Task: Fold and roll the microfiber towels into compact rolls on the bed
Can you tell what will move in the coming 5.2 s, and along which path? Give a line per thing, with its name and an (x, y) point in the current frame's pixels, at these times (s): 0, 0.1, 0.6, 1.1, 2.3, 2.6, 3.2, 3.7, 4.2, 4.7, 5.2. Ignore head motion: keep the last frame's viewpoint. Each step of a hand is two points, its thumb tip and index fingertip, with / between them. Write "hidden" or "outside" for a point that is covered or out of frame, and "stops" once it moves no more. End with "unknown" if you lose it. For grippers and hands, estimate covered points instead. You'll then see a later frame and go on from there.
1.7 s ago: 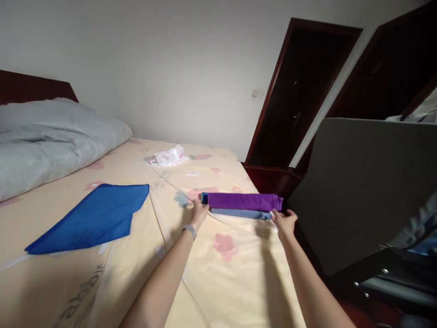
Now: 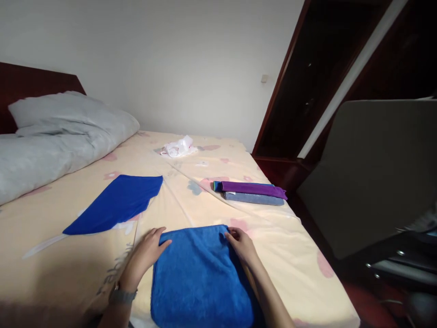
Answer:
teal-blue microfiber towel: (199, 278) (200, 276) (201, 285) (183, 285) (187, 242) (189, 236) (189, 226) stops
left hand: (169, 237)/(168, 230) (169, 236)/(168, 231) (165, 238)/(166, 239) (130, 263)/(124, 259) (153, 283)/(152, 287) (156, 273)/(155, 279) (155, 271)/(153, 276) (152, 276)/(152, 278) (152, 268)/(151, 268) (155, 276)/(152, 278) (152, 289)/(154, 282)
right hand: (227, 233)/(228, 230) (225, 231)/(226, 226) (229, 239)/(224, 239) (252, 254)/(253, 263) (236, 273)/(237, 274) (236, 263)/(240, 270) (232, 258)/(238, 264) (229, 260)/(231, 261) (234, 253)/(234, 257) (231, 257)/(230, 258) (230, 276)/(225, 265)

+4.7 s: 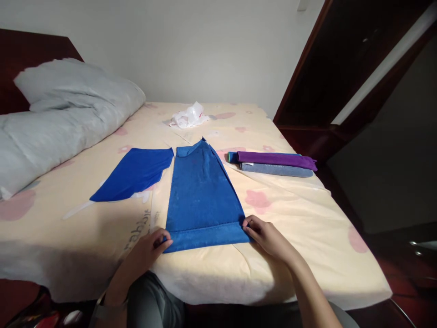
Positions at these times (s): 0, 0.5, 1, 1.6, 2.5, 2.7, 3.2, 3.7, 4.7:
left hand: (171, 240)/(169, 241) (168, 250)/(170, 244) (166, 234)/(166, 234) (165, 227)/(164, 221) (160, 245)/(171, 237) (164, 233)/(167, 231) (165, 223)/(165, 226) (167, 229)/(158, 241) (166, 238)/(169, 235)
right hand: (246, 227)/(245, 228) (245, 244)/(239, 234) (247, 219)/(242, 220) (246, 215)/(241, 214) (242, 220)/(243, 222) (246, 216)/(241, 221) (241, 214)/(239, 216) (244, 219)/(242, 220) (245, 235)/(241, 220)

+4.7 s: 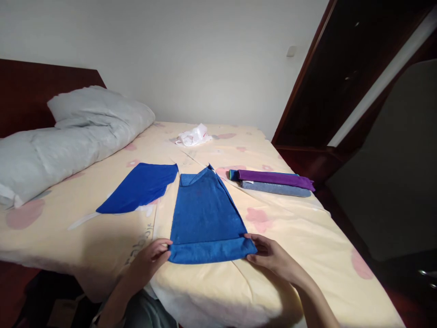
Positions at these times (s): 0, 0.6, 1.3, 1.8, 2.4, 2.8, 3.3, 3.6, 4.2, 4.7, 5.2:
teal-blue microfiber towel: (206, 217) (207, 210) (206, 217) (206, 228) (205, 229) (205, 218) (206, 213) (205, 225) (208, 215) (207, 210) (206, 214)
left hand: (169, 252)/(171, 250) (173, 240)/(171, 245) (177, 240)/(172, 254) (172, 254)/(159, 265) (185, 201)/(182, 198) (187, 185)/(187, 188) (186, 179)/(189, 178) (167, 268)/(177, 255) (171, 239)/(171, 234) (166, 238)/(167, 233) (171, 242)/(171, 240)
right hand: (247, 253)/(243, 238) (250, 231)/(247, 235) (245, 231)/(243, 242) (251, 243)/(255, 253) (243, 218)/(241, 218) (213, 174)/(216, 176) (223, 179)/(219, 176) (246, 260)/(241, 249) (248, 254)/(243, 238) (250, 238)/(250, 241) (254, 236)/(255, 242)

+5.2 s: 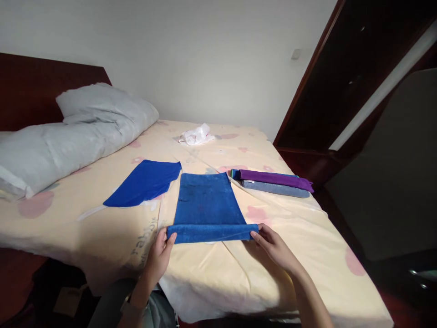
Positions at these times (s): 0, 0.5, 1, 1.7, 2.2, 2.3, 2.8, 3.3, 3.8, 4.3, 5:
teal-blue microfiber towel: (208, 210) (210, 213) (209, 219) (209, 218) (208, 207) (208, 207) (207, 206) (208, 206) (209, 215) (208, 205) (209, 211)
left hand: (175, 234)/(174, 232) (177, 233)/(175, 222) (177, 240)/(175, 235) (170, 252)/(177, 237) (176, 219)/(176, 220) (178, 227)/(176, 219) (177, 220)/(173, 213) (180, 219)/(171, 229) (174, 240)/(174, 230) (176, 216)/(174, 212) (179, 217)/(171, 220)
right hand: (253, 230)/(254, 236) (247, 230)/(251, 240) (247, 234)/(249, 234) (250, 249)/(241, 236) (244, 220)/(240, 220) (240, 222)/(239, 218) (240, 216)/(241, 218) (239, 216)/(245, 225) (245, 240)/(244, 229) (244, 213)/(242, 212) (241, 216)/(241, 221)

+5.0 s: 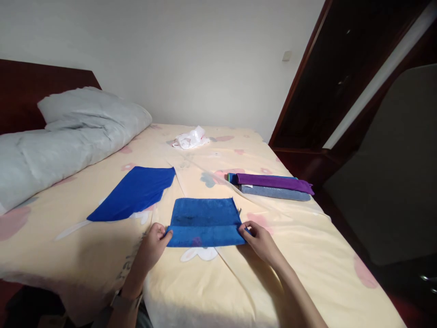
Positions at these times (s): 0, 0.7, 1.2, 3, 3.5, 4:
teal-blue microfiber towel: (206, 223) (204, 218) (204, 214) (275, 186) stops
royal blue microfiber towel: (135, 191) (135, 191) (135, 191) (135, 191) (133, 192) (198, 261)
left hand: (172, 231)/(164, 236) (171, 225)/(170, 227) (172, 220)/(178, 212) (213, 193)/(212, 192) (139, 207)/(142, 205) outside/(261, 320)
right hand: (241, 228)/(241, 232) (241, 218)/(241, 225) (237, 220)/(232, 214) unknown

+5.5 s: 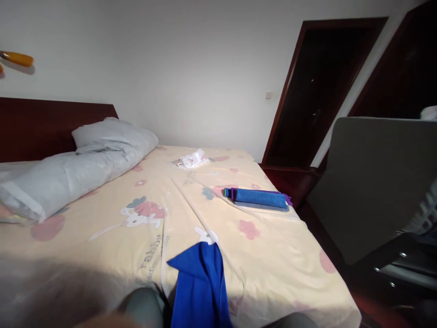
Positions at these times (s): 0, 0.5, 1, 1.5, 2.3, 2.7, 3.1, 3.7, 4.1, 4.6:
royal blue microfiber towel: hidden (208, 122) (208, 199) (210, 220) (210, 222) (209, 222) (208, 223) (208, 219) (208, 213) (208, 218)

